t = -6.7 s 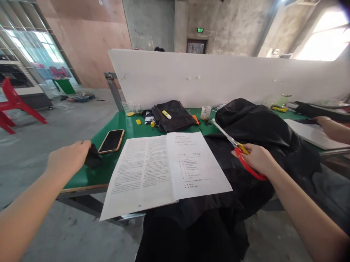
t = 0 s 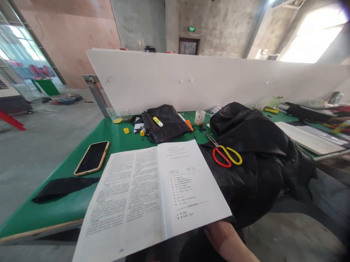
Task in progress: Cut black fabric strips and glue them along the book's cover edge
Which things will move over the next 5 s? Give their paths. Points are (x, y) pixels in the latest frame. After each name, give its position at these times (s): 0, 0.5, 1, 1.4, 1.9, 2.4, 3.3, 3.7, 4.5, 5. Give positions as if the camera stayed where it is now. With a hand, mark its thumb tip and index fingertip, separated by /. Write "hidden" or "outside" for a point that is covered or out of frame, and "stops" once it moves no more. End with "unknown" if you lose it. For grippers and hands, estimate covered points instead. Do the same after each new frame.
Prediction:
book: hidden (160, 195) (161, 194) (160, 190) (162, 196) (163, 197) (164, 189) (165, 189) (160, 191) (161, 192)
black fabric cover piece: hidden (184, 242) (200, 236) (207, 229) (206, 233) (204, 235) (202, 216) (198, 216) (177, 219) (167, 228)

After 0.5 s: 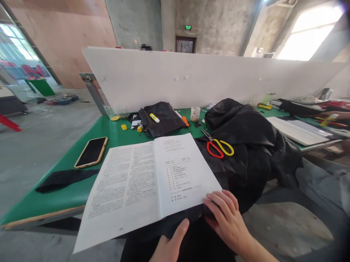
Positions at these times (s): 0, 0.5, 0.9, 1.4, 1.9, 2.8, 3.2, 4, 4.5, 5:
book: (156, 180) (157, 180) (156, 176) (157, 180) (158, 181) (159, 174) (160, 174) (156, 176) stops
black fabric cover piece: (178, 221) (192, 215) (198, 209) (197, 211) (195, 213) (194, 198) (191, 198) (172, 201) (163, 209) (169, 205)
right hand: (211, 211)/(207, 203) (225, 206)/(215, 201) (220, 193)/(212, 194) (219, 194)/(212, 195) (221, 197)/(214, 199) (219, 187)/(214, 184) (200, 223)/(188, 217) (194, 200)/(182, 192) (179, 212)/(167, 206) (194, 203)/(182, 196)

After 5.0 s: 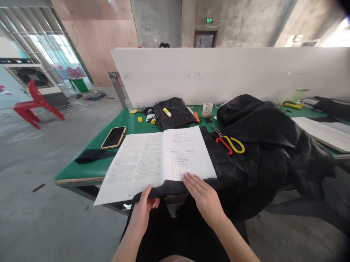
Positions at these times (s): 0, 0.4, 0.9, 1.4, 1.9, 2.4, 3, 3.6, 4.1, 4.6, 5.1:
book: (163, 159) (165, 157) (162, 164) (163, 165) (161, 165) (161, 165) (161, 167) (161, 169) stops
black fabric cover piece: (172, 188) (181, 190) (180, 196) (180, 196) (201, 193) hidden hidden hidden (191, 204) (185, 205) (194, 206)
left hand: (153, 186)/(153, 207) (194, 198)/(197, 186) (188, 151)/(186, 140) (188, 150)/(185, 139) (184, 147)/(184, 140) (176, 144)/(175, 136) (177, 145)/(175, 137) (176, 147)/(176, 139) (179, 137)/(184, 133) (177, 138)/(183, 137) (189, 136)/(193, 135)
right hand: (194, 189)/(184, 180) (195, 189)/(185, 180) (194, 188)/(188, 171) (189, 130)/(191, 127) (188, 131)/(191, 132) (187, 129)/(189, 129) (176, 132)/(178, 132) (185, 133)/(184, 133) (194, 136)/(191, 137) (204, 136)/(202, 137) (207, 136)/(205, 136)

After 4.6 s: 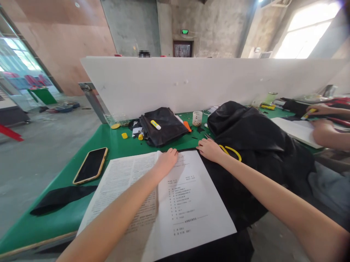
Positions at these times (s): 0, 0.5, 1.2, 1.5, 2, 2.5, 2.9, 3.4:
black fabric cover piece: (197, 252) (207, 251) (214, 246) (212, 248) (213, 249) (211, 248) (208, 249) (200, 252)
left hand: (173, 157)/(178, 154) (185, 152)/(189, 150) (190, 153)/(197, 149) (190, 154)/(197, 149) (189, 154)/(197, 148) (189, 154)/(191, 154) (184, 150)/(191, 141) (186, 152)/(193, 150)
right hand: (200, 150)/(198, 150) (204, 149)/(201, 149) (202, 142)/(200, 140) (196, 148)/(201, 147) (198, 146)/(201, 148) (194, 148)/(192, 149) (194, 159)/(190, 155) (209, 216)/(195, 198)

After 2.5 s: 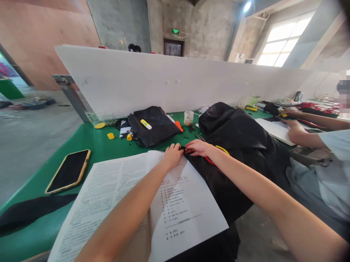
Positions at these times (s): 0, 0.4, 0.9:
black fabric cover piece: (205, 249) (202, 250) (193, 254)
left hand: (181, 154)/(183, 154) (176, 150)/(183, 141) (179, 152)/(185, 150)
right hand: (186, 148)/(184, 149) (186, 159)/(182, 155) (203, 217)/(188, 199)

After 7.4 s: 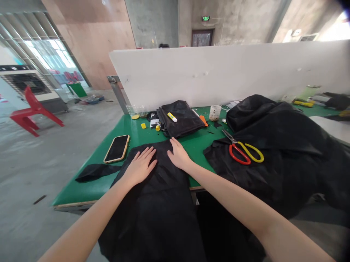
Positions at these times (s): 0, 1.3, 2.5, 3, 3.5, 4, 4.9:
black fabric cover piece: (153, 200) (153, 194) (151, 195) (150, 194) stops
left hand: (156, 161)/(158, 151) (150, 144)/(150, 147) (132, 144)/(135, 144) (135, 145)/(135, 141) (131, 144)/(134, 142) (141, 152)/(140, 147) (132, 150)/(137, 148)
right hand: (168, 153)/(170, 141) (171, 142)/(168, 141) (165, 147)/(165, 143) stops

